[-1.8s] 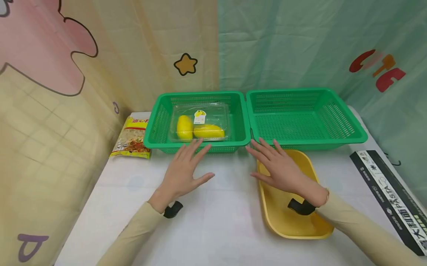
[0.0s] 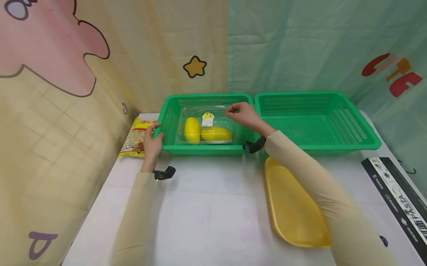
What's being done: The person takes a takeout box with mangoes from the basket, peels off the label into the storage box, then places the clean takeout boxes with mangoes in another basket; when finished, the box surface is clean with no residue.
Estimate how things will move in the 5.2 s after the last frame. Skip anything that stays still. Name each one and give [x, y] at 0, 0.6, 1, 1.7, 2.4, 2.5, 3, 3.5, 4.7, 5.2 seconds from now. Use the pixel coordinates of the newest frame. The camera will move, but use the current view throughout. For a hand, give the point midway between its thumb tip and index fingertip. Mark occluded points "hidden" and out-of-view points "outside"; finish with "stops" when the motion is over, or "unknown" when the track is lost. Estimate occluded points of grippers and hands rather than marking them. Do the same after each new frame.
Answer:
clear takeout box with mangoes: [207, 125] [208, 125] [208, 125] [208, 125] [208, 122] [210, 121] [215, 108] [217, 120] [222, 184] [218, 186]
white and yellow label sticker: [207, 119] [208, 119] [208, 119] [208, 119] [208, 117] [209, 115] [216, 100] [221, 114] [221, 176] [215, 180]
right hand: [224, 114] [223, 119] [220, 118] [221, 119] [222, 115] [223, 114] [235, 103] [246, 116] [248, 177] [240, 180]

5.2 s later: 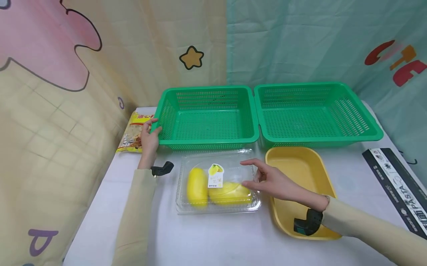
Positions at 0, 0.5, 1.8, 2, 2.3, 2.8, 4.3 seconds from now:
left hand: [156, 122] [156, 123] [150, 132] [172, 150] [200, 176] [203, 178] [203, 179]
right hand: [241, 175] [238, 177] [239, 178] [239, 178] [243, 178] [243, 170] [213, 172]

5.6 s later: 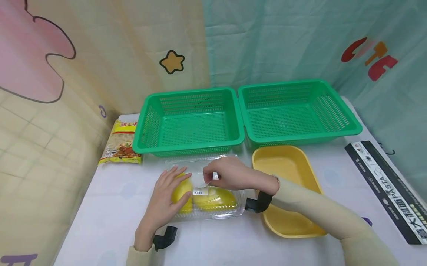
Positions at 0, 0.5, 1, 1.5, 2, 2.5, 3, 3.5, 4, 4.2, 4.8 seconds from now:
white and yellow label sticker: [202, 188] [245, 171] [278, 178] [277, 183] stops
right hand: [208, 185] [248, 166] [278, 171] [278, 177] [277, 173] [294, 141] [337, 102] [344, 105] [346, 108] stops

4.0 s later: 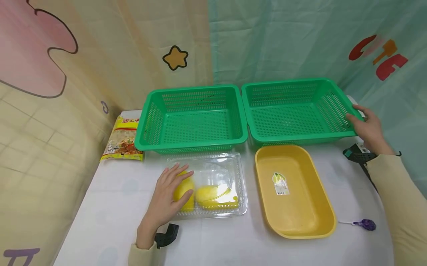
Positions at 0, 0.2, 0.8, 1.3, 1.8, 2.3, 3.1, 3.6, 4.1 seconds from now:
clear takeout box with mangoes: [206, 185] [206, 185] [206, 185] [206, 185] [205, 187] [210, 188] [276, 102] [296, 103] [295, 112]

